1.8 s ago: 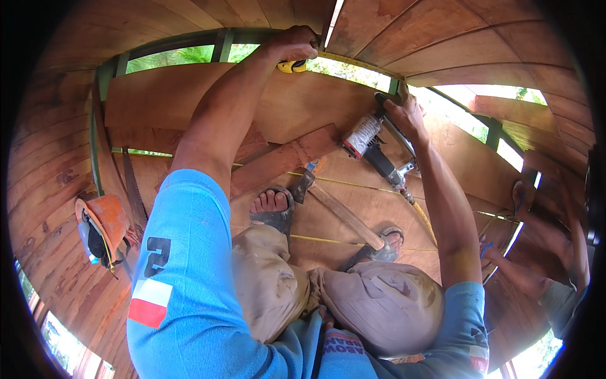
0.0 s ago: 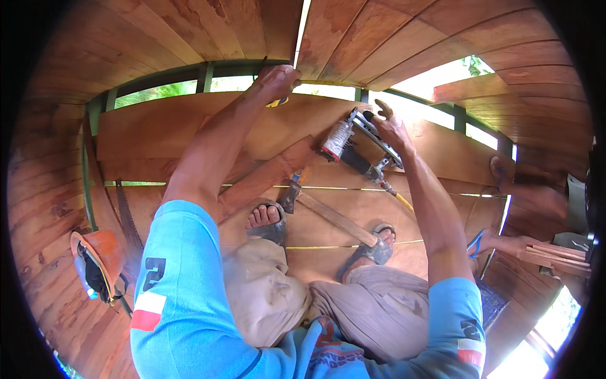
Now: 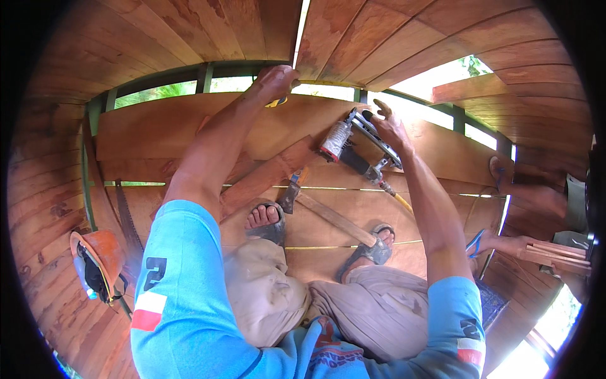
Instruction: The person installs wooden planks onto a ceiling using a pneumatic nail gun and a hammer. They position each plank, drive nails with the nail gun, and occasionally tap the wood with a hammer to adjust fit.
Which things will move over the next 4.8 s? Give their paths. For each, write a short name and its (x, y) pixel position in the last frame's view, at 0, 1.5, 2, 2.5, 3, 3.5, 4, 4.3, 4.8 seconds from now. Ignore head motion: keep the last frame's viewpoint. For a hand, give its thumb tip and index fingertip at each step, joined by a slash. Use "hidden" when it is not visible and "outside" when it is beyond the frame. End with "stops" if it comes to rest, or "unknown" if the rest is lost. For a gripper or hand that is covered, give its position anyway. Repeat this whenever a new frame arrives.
yellow and black tape measure: (276, 99) (278, 100) (281, 99) (278, 104) (283, 175) (302, 237) stops
short reddish wooden plank: (268, 176) (268, 176) (268, 176) (268, 176) (268, 176) (268, 176) (270, 177) (268, 175) (265, 155)
small black and white marker: (367, 115) (350, 102) (351, 103) (350, 102) (339, 178) (333, 217) (350, 178) (350, 172) (353, 169)
left hand: (298, 85)/(290, 82) (298, 82)/(291, 79) (297, 78)/(286, 80) (301, 86)/(290, 83) (313, 167)/(308, 158) (314, 240)/(315, 226) (283, 177)/(280, 147) (284, 174)/(276, 154) (266, 142)/(263, 134)
right hand: (370, 116)/(376, 99) (351, 101)/(358, 87) (350, 102)/(356, 87) (349, 101)/(357, 92) (350, 176)/(348, 165) (338, 217)/(338, 206) (352, 179)/(351, 172) (356, 173)/(355, 169) (358, 172)/(355, 165)

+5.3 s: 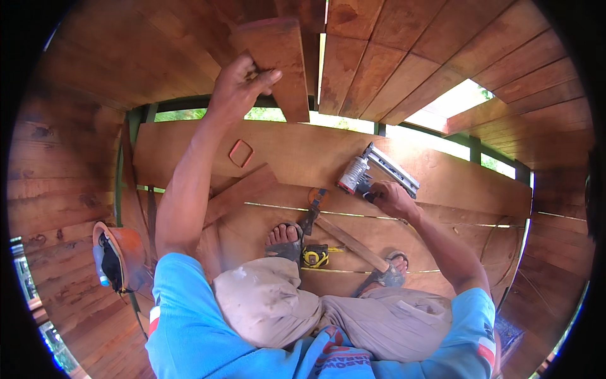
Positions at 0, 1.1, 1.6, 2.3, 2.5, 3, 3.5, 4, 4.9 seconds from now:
short reddish wooden plank: (283, 68) (308, 74) stops
left hand: (278, 74)/(274, 65) (312, 65)/(301, 65) (311, 61)/(302, 63) (315, 56)/(309, 50) stops

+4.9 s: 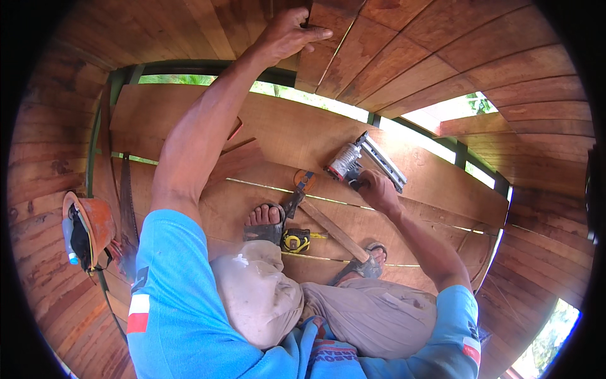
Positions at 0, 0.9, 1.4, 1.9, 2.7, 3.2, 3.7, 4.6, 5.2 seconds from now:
silver pneumatic nail gun: (361, 162) (361, 162) (362, 165) (362, 170) (362, 169) (362, 169) (363, 169) (364, 169) (353, 103)
right hand: (356, 185)/(362, 181) (352, 192)/(365, 172) (354, 191)/(370, 169) (353, 196)/(365, 169) (353, 197)/(364, 168) (352, 197)/(364, 168) (352, 197)/(364, 168) (356, 195)/(366, 167) (359, 146)/(366, 94)

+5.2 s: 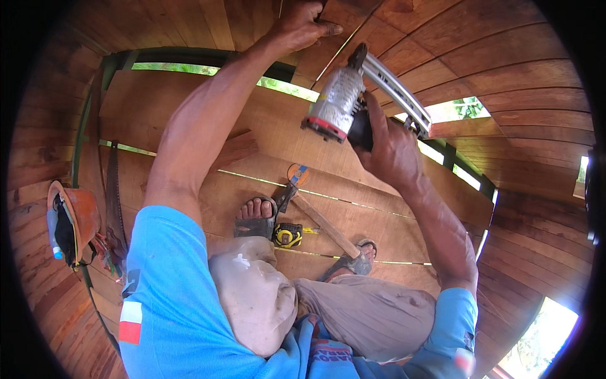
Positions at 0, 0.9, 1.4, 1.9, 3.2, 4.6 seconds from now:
short reddish wooden plank: (323, 47) (312, 55) (311, 56) (311, 56) (323, 49) (321, 47)
silver pneumatic nail gun: (355, 99) (355, 73) (356, 71) (357, 74) (326, 153) (326, 170)
left hand: (338, 28)/(335, 19) (342, 31)/(351, 18) (341, 30)/(349, 18) (341, 30)/(345, 16) (337, 35)/(324, 32) (324, 59)/(320, 49)
right hand: (359, 142)/(371, 91) (369, 116)/(372, 63) (370, 115)/(373, 64) (373, 111)/(374, 64) (330, 184)/(334, 144) (326, 195)/(330, 163)

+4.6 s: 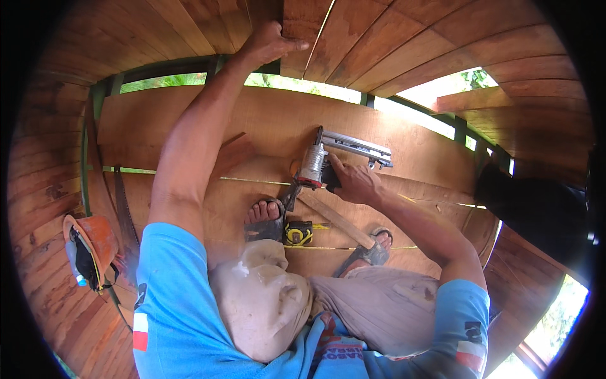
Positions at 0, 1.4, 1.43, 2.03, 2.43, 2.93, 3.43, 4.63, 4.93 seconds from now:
short reddish wooden plank: (302, 36) (307, 39) (306, 37) (306, 32) (304, 37) (299, 40) (299, 41) (292, 71) (288, 77)
silver pneumatic nail gun: (329, 161) (330, 162) (329, 162) (331, 160) (330, 157) (314, 125) (313, 130) (303, 109) (303, 106)
left hand: (306, 48)/(302, 38) (309, 54)/(307, 42) (310, 53)/(308, 41) (311, 50)/(304, 40) (309, 51)/(303, 42) (304, 48)/(291, 41) (307, 49)/(292, 48) (304, 46)/(289, 41) (309, 44)/(300, 40)
right hand: (333, 187)/(333, 154) (334, 191)/(333, 156) (334, 191)/(332, 156) (334, 188)/(334, 157) (334, 182)/(334, 150) (319, 152)/(321, 120) (318, 155)/(319, 124) (314, 126)/(312, 104) (313, 122)/(312, 102)

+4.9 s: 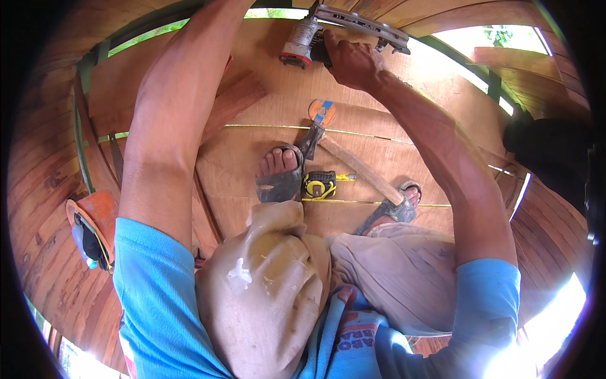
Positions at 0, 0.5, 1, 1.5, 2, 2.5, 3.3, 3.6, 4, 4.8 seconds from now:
short reddish wooden plank: (302, 3) hidden hidden hidden outside outside outside outside outside outside
silver pneumatic nail gun: (322, 38) (321, 37) (324, 36) (324, 36) (324, 62) (327, 67) (331, 24) (331, 21) (331, 20) (337, 19)
right hand: (335, 56)/(333, 33) (336, 55)/(332, 34) (335, 55)/(335, 37) (336, 55)/(332, 33) (330, 86)/(328, 57) (335, 94)/(332, 61) (342, 63)/(346, 17) (342, 59)/(346, 13) (342, 58)/(345, 12) (346, 51)/(347, 15)

